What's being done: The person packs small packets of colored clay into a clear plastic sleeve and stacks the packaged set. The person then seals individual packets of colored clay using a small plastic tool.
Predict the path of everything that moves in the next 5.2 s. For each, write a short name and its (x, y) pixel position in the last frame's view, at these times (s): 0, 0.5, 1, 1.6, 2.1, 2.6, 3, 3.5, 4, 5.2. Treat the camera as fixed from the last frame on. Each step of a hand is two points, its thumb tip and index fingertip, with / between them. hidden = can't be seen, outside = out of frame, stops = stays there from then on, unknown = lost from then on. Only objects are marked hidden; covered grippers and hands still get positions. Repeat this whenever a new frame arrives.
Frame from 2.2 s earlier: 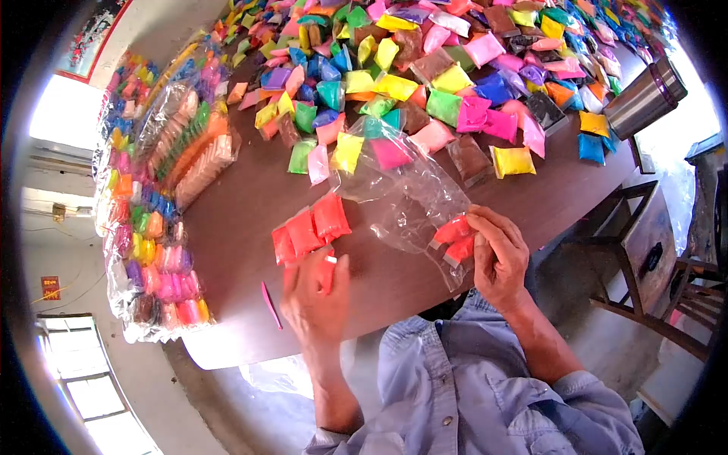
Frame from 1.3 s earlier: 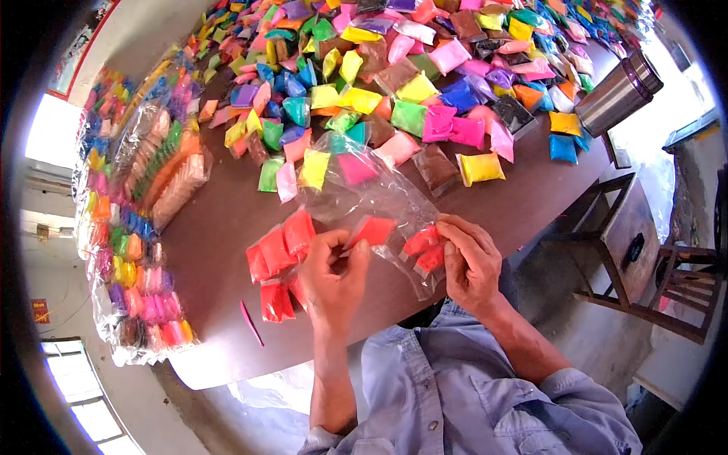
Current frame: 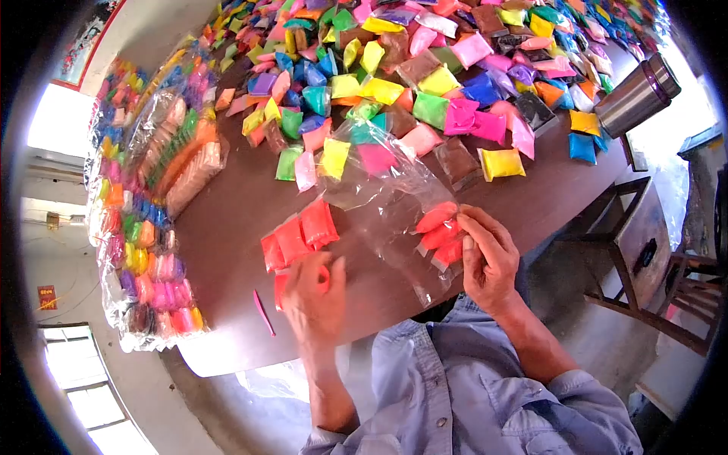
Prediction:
red clay packet: (322, 280) (346, 290) (368, 232) (427, 203) (420, 206) (413, 210) (414, 210) (422, 206) (424, 204) (418, 210)
red clay packet: (295, 290) (295, 290) (295, 290) (295, 290) (295, 290) (291, 291) (288, 280) (385, 196) (416, 192) (409, 197)
red clay packet: (281, 291) (281, 291) (281, 291) (281, 291) (281, 291) (281, 291) (281, 291) (281, 291) (281, 291) (308, 307)
left hand: (337, 265)/(329, 254) (343, 286)/(333, 267) (347, 236)/(339, 232) (412, 216)/(404, 211) (403, 230)/(395, 217) (295, 291)/(279, 287) (285, 288)/(274, 265) (373, 217)/(368, 195) (395, 215)/(397, 196) (298, 302)/(294, 302)

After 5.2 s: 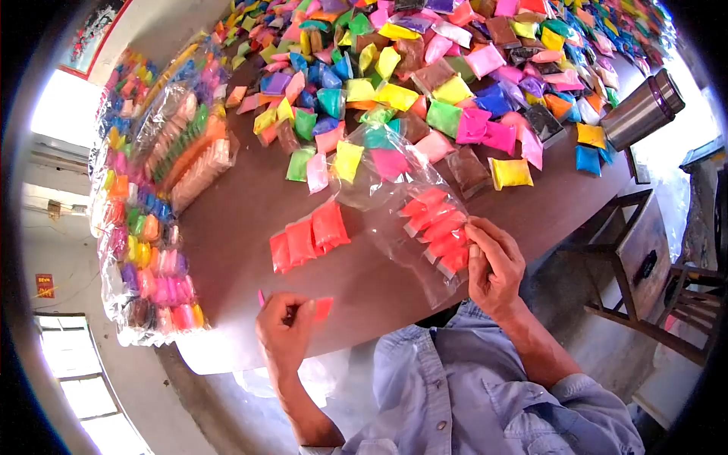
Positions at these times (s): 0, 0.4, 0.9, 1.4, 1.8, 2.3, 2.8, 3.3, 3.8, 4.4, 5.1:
clear plastic sleeve: (409, 207) (414, 205) (414, 206) (418, 208) (428, 219) (420, 216) (423, 216) stops
red clay packet: (444, 227) (444, 227) (443, 228) (437, 227) (448, 248) stops
red clay packet: (433, 215) (432, 215) (434, 215) (428, 214) (440, 236) stops
red clay packet: (423, 202) (426, 202) (425, 201) (419, 200) (430, 221) (427, 222) (435, 220) stops
red clay packet: (320, 308) (388, 202) (412, 189) (408, 185) (416, 206) (413, 208) (431, 204) stops
red clay packet: (329, 225) (329, 225) (329, 225) (329, 225) (329, 225) (329, 225) (329, 221) (367, 203) (409, 193) (426, 188) (429, 185)
left hand: (305, 303)/(301, 302) (360, 213)/(358, 212) (389, 214)/(385, 204) (388, 208)/(392, 186) (401, 232)/(409, 206) (390, 230)/(393, 207) (326, 219)/(316, 198) (346, 205)/(342, 196) (389, 199)/(386, 189) (400, 200)/(402, 187) (383, 210)/(380, 190)
right hand: (476, 245)/(471, 227) (474, 244)/(471, 227) (473, 247)/(470, 229) (443, 232)/(441, 188) (465, 239)/(455, 206) (464, 231)/(454, 203) (467, 234)/(459, 204) (465, 235)/(458, 205) (462, 236)/(456, 204) stops

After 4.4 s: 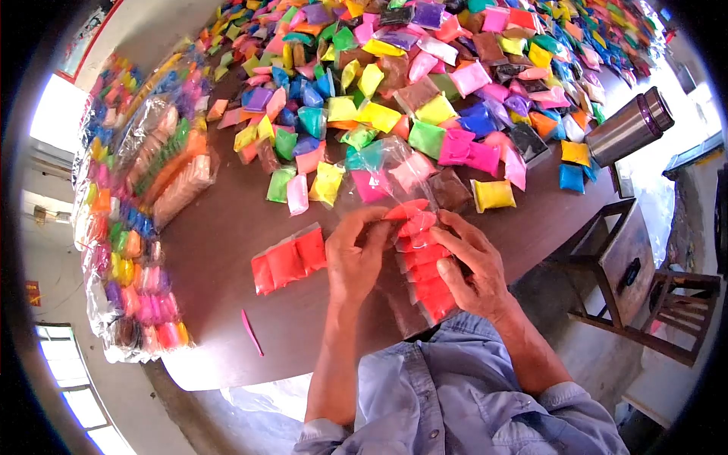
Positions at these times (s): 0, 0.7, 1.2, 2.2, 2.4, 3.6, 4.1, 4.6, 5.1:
clear plastic sleeve: (412, 239) (410, 240) (409, 243) (410, 240) (410, 239) (410, 243) (397, 256) (385, 262) (390, 263)
red clay packet: (425, 272) (425, 273) (423, 274) (424, 273) (423, 272) (423, 273) (416, 292) (410, 304) (410, 303)
red clay packet: (421, 257) (420, 258) (419, 258) (419, 259) (420, 258) (419, 259) (409, 278) (402, 291) (402, 290)
red clay packet: (416, 242) (416, 242) (415, 244) (415, 243) (415, 243) (415, 245) (404, 264) (395, 278) (395, 276)
red clay packet: (416, 225) (415, 226) (417, 227) (417, 226) (417, 225) (416, 229) (402, 248) (390, 263) (391, 262)
red clay packet: (407, 210) (410, 209) (410, 210) (412, 209) (413, 210) (411, 212) (395, 233) (384, 246) (389, 244)
red clay packet: (312, 248) (312, 248) (313, 248) (396, 199) (398, 199) (406, 199) (385, 222) (377, 235) (384, 231)
red clay packet: (286, 263) (286, 263) (286, 263) (286, 263) (286, 263) (283, 261) (326, 239) (365, 223) (382, 218)
left hand: (382, 224)/(384, 211) (365, 235)/(361, 215) (314, 253)/(305, 226) (383, 210)/(373, 203) (381, 212)/(376, 201) (277, 262)/(266, 246) (307, 241)/(301, 236) (344, 237)/(339, 227) (359, 236)/(359, 222)
right hand: (441, 263)/(436, 230) (441, 263)/(435, 233) (441, 263)/(436, 234) (440, 264)/(436, 233) (439, 264)/(435, 233) (440, 264)/(436, 234) (429, 282)/(423, 253) (406, 257)/(403, 216) (408, 252)/(404, 212)

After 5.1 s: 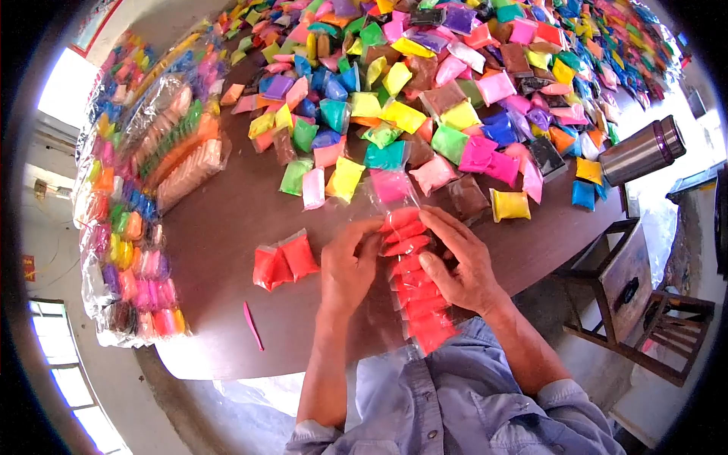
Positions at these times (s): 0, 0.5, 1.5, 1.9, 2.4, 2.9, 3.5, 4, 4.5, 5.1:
red clay packet: (299, 255) (299, 255) (312, 247) (370, 213) (364, 211) (365, 215) (395, 202) stops
red clay packet: (265, 267) (265, 267) (265, 267) (265, 267) (265, 267) (265, 267) (265, 267) (265, 267) (274, 261) (284, 239)
left hand: (376, 236)/(377, 222) (376, 234)/(382, 215) (300, 257)/(292, 242) (354, 224)/(347, 219) (342, 226)/(338, 218) (344, 229)/(343, 221) (373, 213)/(370, 202) (374, 212)/(376, 202) (288, 251)/(279, 238) (263, 252)/(259, 240)

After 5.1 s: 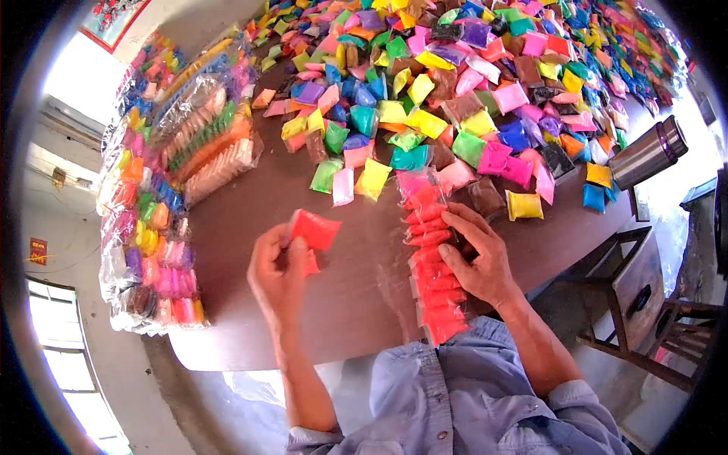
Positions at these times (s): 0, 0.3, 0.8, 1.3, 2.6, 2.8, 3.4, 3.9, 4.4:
clear plastic sleeve: (429, 258) (431, 256) (430, 254) (430, 255) (395, 280) (397, 281) (404, 284) stops
red clay packet: (441, 298) (441, 298) (439, 297) (438, 295) (406, 312) (406, 314) (410, 320) (405, 318) (410, 328)
red clay packet: (437, 284) (437, 285) (436, 284) (434, 282) (403, 299) (405, 300) (409, 308) (407, 305) (411, 315)
red clay packet: (432, 271) (432, 271) (431, 270) (429, 269) (400, 284) (402, 287) (409, 294) (409, 292) (411, 303)
red clay packet: (428, 256) (427, 256) (427, 254) (426, 254) (396, 270) (400, 273) (408, 281) (410, 278) (412, 289)
red clay packet: (429, 239) (429, 238) (428, 238) (428, 238) (392, 260) (397, 261) (407, 269) (410, 265) (412, 277)
red clay packet: (427, 226) (427, 226) (426, 226) (427, 226) (387, 247) (392, 249) (404, 256) (414, 251) (411, 264)
red clay packet: (425, 214) (426, 212) (426, 213) (425, 214) (392, 229) (395, 231) (405, 239) (411, 238) (413, 249)
red clay packet: (422, 199) (424, 198) (427, 199) (427, 198) (383, 217) (386, 222) (398, 228) hidden hidden
red clay packet: (314, 231) (379, 199) (405, 195) (411, 192) (378, 213) (384, 217) (396, 225) (402, 230) (408, 235)
left hand: (295, 240)/(292, 229) (361, 208)/(356, 197) (385, 204)/(383, 195) (392, 204)/(390, 192) (360, 230)/(362, 210) (361, 235)/(367, 215) (375, 239)/(381, 218) (388, 246)/(393, 229) (387, 247)/(391, 228)
right hand: (446, 248)/(446, 215) (447, 248)/(446, 214) (444, 249)/(446, 217) (444, 247)/(445, 216) (405, 237)/(402, 202) (409, 229)/(403, 203) (409, 212)/(410, 198) (406, 215)/(405, 213) (405, 213)/(403, 207)

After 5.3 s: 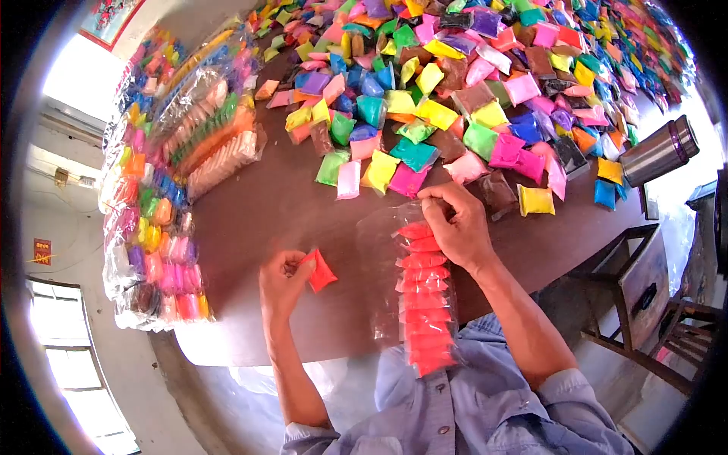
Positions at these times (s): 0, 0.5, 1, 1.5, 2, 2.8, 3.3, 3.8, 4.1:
clear plastic sleeve: (420, 288) (421, 286) (421, 284) (418, 281) (415, 277) (401, 277) (378, 290) stops
red clay packet: (428, 329) (427, 328) (426, 327) (421, 326) (414, 324) (391, 310) (358, 309) stops
red clay packet: (427, 315) (426, 314) (425, 314) (420, 312) (415, 311) (397, 299) (370, 302) (368, 306) (368, 308)
red clay packet: (424, 301) (425, 301) (424, 300) (420, 298) (416, 298) (404, 287) (381, 297) stops
red clay packet: (423, 287) (424, 287) (423, 286) (420, 285) (418, 283) (410, 277) (395, 291) stops
red clay packet: (423, 274) (424, 274) (423, 274) (421, 273) (420, 271) (417, 264) (405, 287) stops
red clay packet: (421, 260) (422, 260) (421, 260) (418, 259) (418, 256) (425, 254) (417, 281) stops
red clay packet: (422, 245) (423, 244) (423, 244) (423, 243) (424, 242) (430, 243) (429, 276) stops
red clay packet: (415, 231) (415, 231) (418, 231) (419, 230) (421, 227) (435, 229) (441, 271) stops
red clay packet: (318, 270) (369, 230) (407, 221) (412, 217) (417, 214) (440, 215) (449, 263) stops
left hand: (311, 262)/(305, 258) (357, 244)/(350, 230) (388, 237)/(387, 224) (384, 231)/(390, 216) (396, 224)/(405, 209) (403, 371)/(363, 349) (361, 335)/(317, 303) (356, 341)/(318, 313) (359, 344)/(319, 311)
right hand: (425, 202)/(423, 197) (429, 202)/(427, 196) (430, 200)/(427, 195) (436, 198)/(429, 195) (431, 200)/(427, 194) (457, 199)/(455, 195) (467, 256)/(466, 250) stops

